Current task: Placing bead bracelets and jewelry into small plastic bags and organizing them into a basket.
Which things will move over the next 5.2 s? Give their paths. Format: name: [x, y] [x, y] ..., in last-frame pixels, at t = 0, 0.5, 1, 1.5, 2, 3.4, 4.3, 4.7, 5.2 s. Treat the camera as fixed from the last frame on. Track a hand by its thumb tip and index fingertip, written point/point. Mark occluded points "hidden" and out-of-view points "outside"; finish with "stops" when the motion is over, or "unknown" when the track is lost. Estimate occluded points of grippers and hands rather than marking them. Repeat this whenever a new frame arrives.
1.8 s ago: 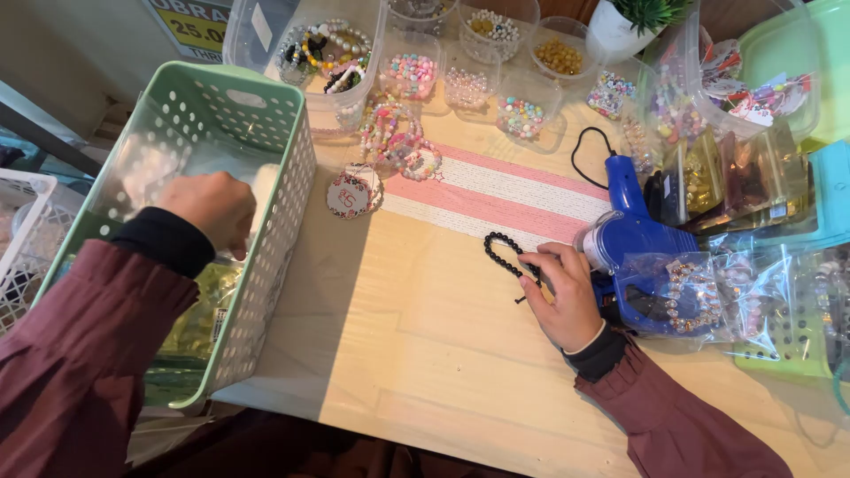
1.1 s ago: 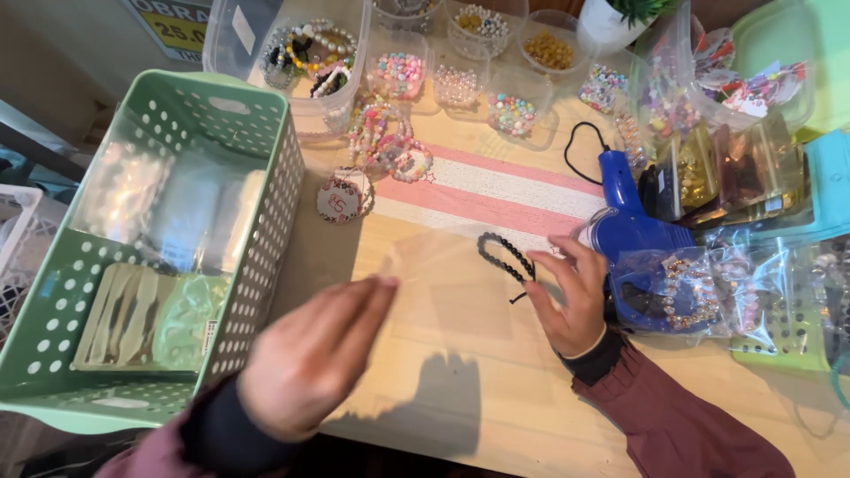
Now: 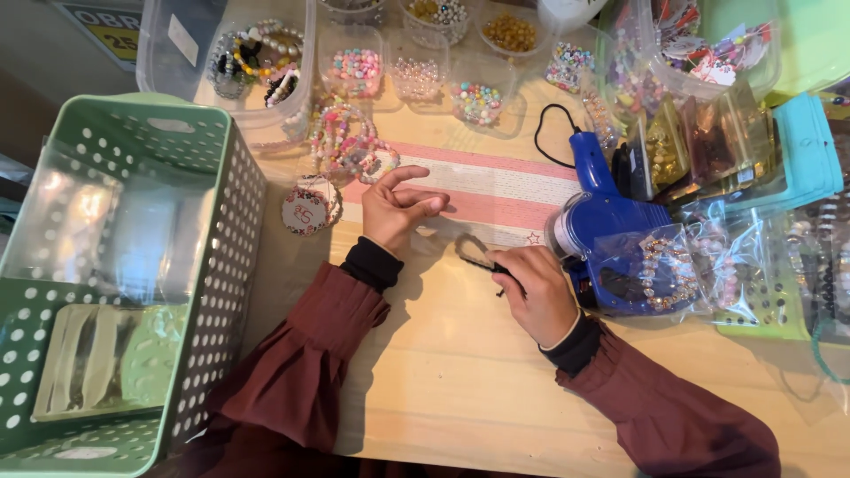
black bead bracelet: [481, 255] [510, 261] [486, 288] [521, 276] [524, 265] [486, 237] [502, 236] [487, 254] [518, 223]
small clear plastic bag: [458, 212] [457, 222] [453, 204] [465, 287] [477, 249] [454, 208] [472, 231] [470, 228] [474, 217]
left hand: [439, 202]/[427, 173] [446, 208]/[432, 182] [438, 192]/[418, 170] [478, 276]/[490, 191] [461, 283]/[465, 263] [446, 215]/[432, 188] [464, 257]/[466, 217] [466, 262]/[468, 223] [466, 245]/[456, 203]
right hand: [498, 278]/[492, 256] [516, 271]/[505, 240] [464, 268]/[458, 236] [494, 296]/[485, 287] [500, 260]/[500, 257] [502, 257]/[487, 229] [526, 249]/[496, 233] [515, 257]/[489, 246] [528, 221]/[531, 209]

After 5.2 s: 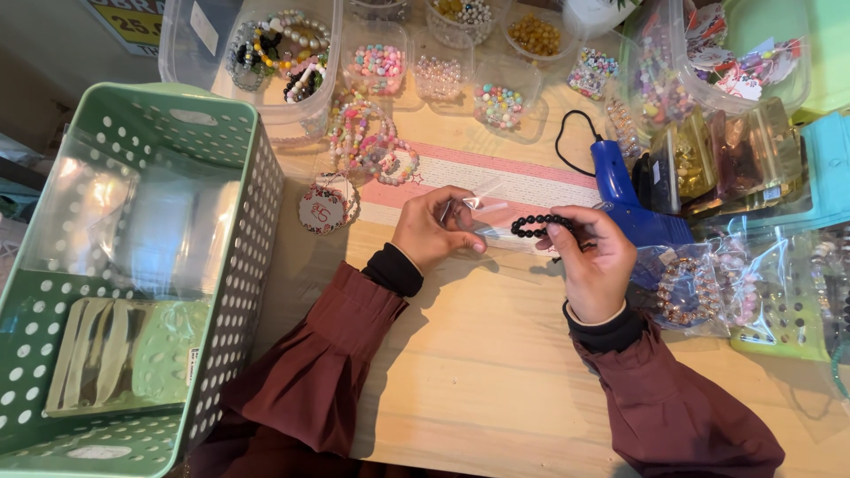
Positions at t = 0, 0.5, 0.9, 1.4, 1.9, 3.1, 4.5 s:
black bead bracelet: [541, 227] [541, 226] [535, 228] [538, 228] [543, 226] [519, 256] hidden
small clear plastic bag: [494, 219] [496, 224] [495, 237] [496, 232] [498, 228] [503, 241] [548, 316]
left hand: [484, 247]/[476, 204] [488, 255]/[485, 210] [483, 235]/[482, 219] [482, 235]/[477, 210] [487, 242]/[484, 214] [494, 260]/[507, 219] [443, 402]/[423, 316]
right hand: [551, 226]/[555, 214] [548, 226]/[552, 213] [540, 233]/[543, 221] [545, 231]/[550, 216] [548, 230]/[552, 217] [526, 257]/[531, 232] [542, 301]/[535, 293]

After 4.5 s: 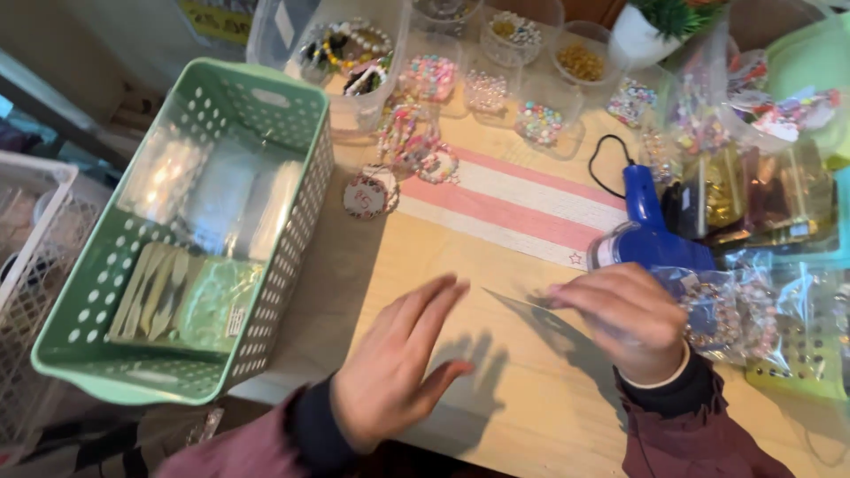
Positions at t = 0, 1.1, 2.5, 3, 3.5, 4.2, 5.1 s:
small clear plastic bag: [571, 303] [537, 261] hidden hidden hidden hidden hidden
white and pastel bead bracelet: hidden hidden hidden hidden hidden [511, 237] [493, 257]
left hand: [468, 368]/[460, 285] [515, 237]/[500, 201] [502, 160]/[506, 135] [351, 70]/[344, 61] [352, 49]/[350, 45] [482, 200]/[485, 197] [367, 54]/[332, 10]
right hand: [566, 290]/[562, 279] [556, 265]/[571, 229] [601, 262]/[602, 247] [465, 307]/[458, 296] [462, 307]/[455, 299] [513, 253]/[518, 220] [507, 247]/[507, 237]

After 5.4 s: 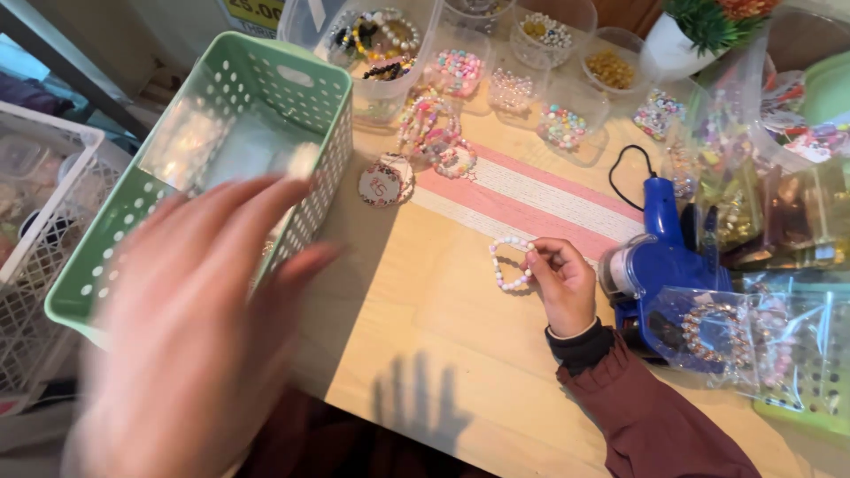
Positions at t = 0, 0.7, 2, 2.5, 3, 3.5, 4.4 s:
white and pastel bead bracelet: [513, 264] [510, 266] [529, 265] [530, 270] [534, 300] [555, 270] [582, 277]
small clear plastic bag: hidden hidden [375, 276] [499, 247] [514, 320] [515, 281] [506, 301]
left hand: [322, 256]/[306, 185] [252, 237]/[291, 180] [321, 302]/[350, 291] [489, 214]/[494, 186] [512, 308]/[526, 309] [502, 268]/[516, 262] [518, 307]/[524, 263]
right hand: [531, 255]/[531, 248] [527, 258]/[529, 248] [551, 261]/[551, 242] [547, 261]/[537, 259] [508, 312]/[513, 293] [565, 257]/[564, 244] [609, 262]/[601, 252]

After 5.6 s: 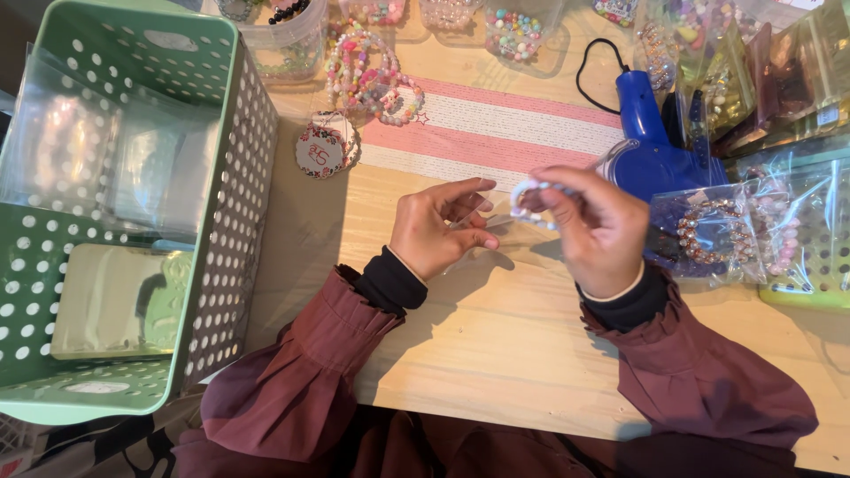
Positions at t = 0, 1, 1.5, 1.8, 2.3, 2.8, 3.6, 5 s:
white and pastel bead bracelet: [538, 202] [505, 201] [496, 234] [503, 227] [799, 237] [787, 195] [770, 212] hidden
small clear plastic bag: [494, 226] [498, 224] [496, 234] [503, 230] [796, 234] [791, 196] [775, 209] hidden
left hand: [496, 242]/[490, 183] [481, 205]/[490, 177] [477, 201]/[482, 171] [451, 178]/[443, 138] [467, 194]/[471, 174] [469, 197]/[475, 183] [477, 205]/[483, 197] [193, 405]/[231, 341]
right hand: [545, 190]/[539, 174] [532, 220]/[522, 192] [518, 208]/[542, 140] [543, 223]/[530, 202] [811, 255]/[822, 233] [684, 296]/[751, 215] [656, 281]/[727, 225] [530, 263]/[548, 256]

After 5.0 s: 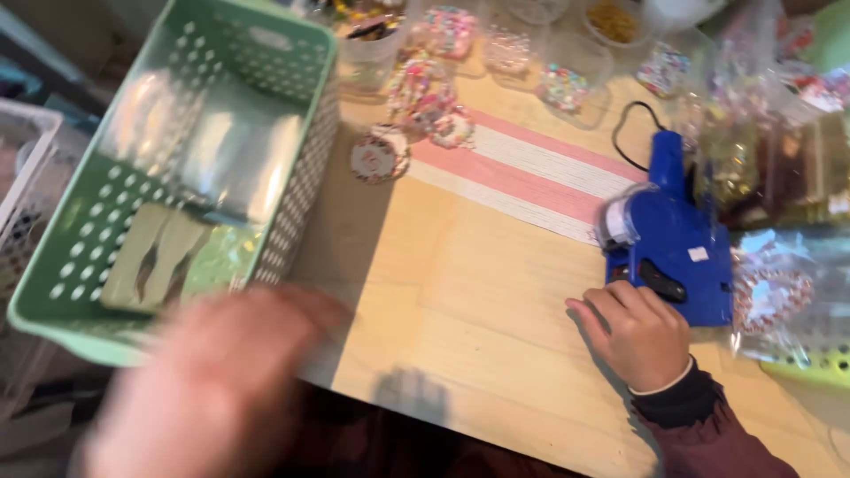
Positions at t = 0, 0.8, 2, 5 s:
small clear plastic bag: hidden hidden [484, 270] [516, 290]
left hand: [284, 358]/[334, 308] [274, 229]/[273, 200] [427, 321]/[450, 283] unknown
right hand: [569, 310]/[587, 307] [502, 293]/[518, 292] [528, 289]/[517, 286] [550, 266]/[542, 266]

